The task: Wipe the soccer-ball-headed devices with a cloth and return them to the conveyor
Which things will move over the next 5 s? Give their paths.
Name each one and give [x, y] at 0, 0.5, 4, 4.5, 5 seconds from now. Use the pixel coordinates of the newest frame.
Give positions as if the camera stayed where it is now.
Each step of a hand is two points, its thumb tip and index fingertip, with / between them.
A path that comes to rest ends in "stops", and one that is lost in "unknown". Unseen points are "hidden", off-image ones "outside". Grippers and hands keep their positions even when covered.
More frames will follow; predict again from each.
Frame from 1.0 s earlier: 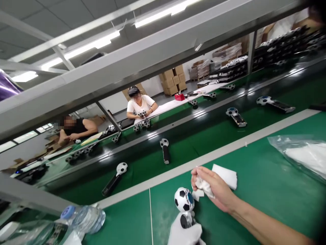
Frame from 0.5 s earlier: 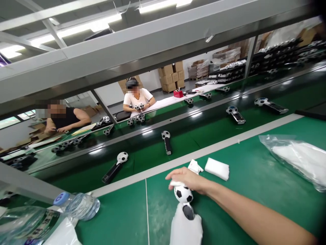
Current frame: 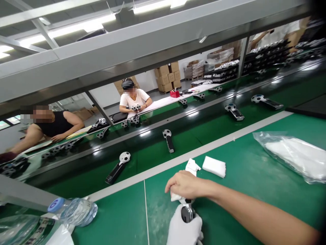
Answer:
soccer-ball-headed device with black handle: [187, 206] [179, 210] [177, 137] stops
soccer-ball-headed device with black handle: [119, 167] [119, 167] [176, 198] [174, 207] [174, 212]
crumpled white wiping cloth: [177, 196] [175, 190] [199, 179] [170, 195] [171, 198]
left hand: [198, 213]/[197, 215] [183, 203]/[192, 205] [190, 204]/[186, 206] [189, 206]/[190, 203] [188, 209]/[190, 210]
right hand: [174, 191]/[167, 196] [174, 181]/[165, 175] [191, 163]/[189, 169] [165, 184]/[158, 185] [166, 192]/[161, 196]

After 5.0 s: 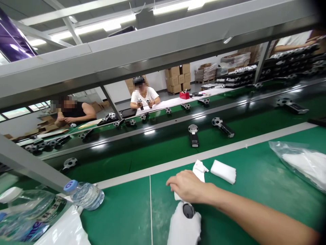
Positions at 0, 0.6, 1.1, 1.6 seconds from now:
crumpled white wiping cloth: [178, 195] [180, 187] [178, 175] [182, 180]
left hand: [195, 208]/[197, 210] [185, 200]/[196, 208] [183, 201]/[191, 204] [191, 198]/[200, 209]
right hand: [174, 189]/[168, 192] [177, 174]/[169, 169] [176, 174]/[171, 174] [178, 170]/[173, 171]

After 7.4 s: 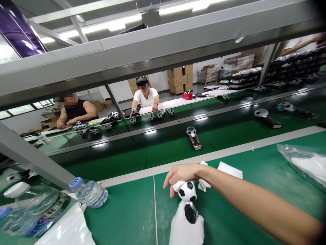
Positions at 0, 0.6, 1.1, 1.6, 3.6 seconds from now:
soccer-ball-headed device with black handle: [189, 203] [178, 211] [182, 206] [190, 208] [178, 209]
crumpled white wiping cloth: [178, 186] [175, 187] [188, 171] [179, 175] [173, 210]
left hand: [197, 212]/[197, 210] [175, 198]/[187, 205] [180, 199]/[195, 208] [187, 201]/[200, 211] [172, 194]/[174, 189]
right hand: [172, 186]/[166, 192] [171, 174]/[163, 169] [179, 162]/[177, 160] [175, 169]/[170, 168] [170, 202]/[155, 201]

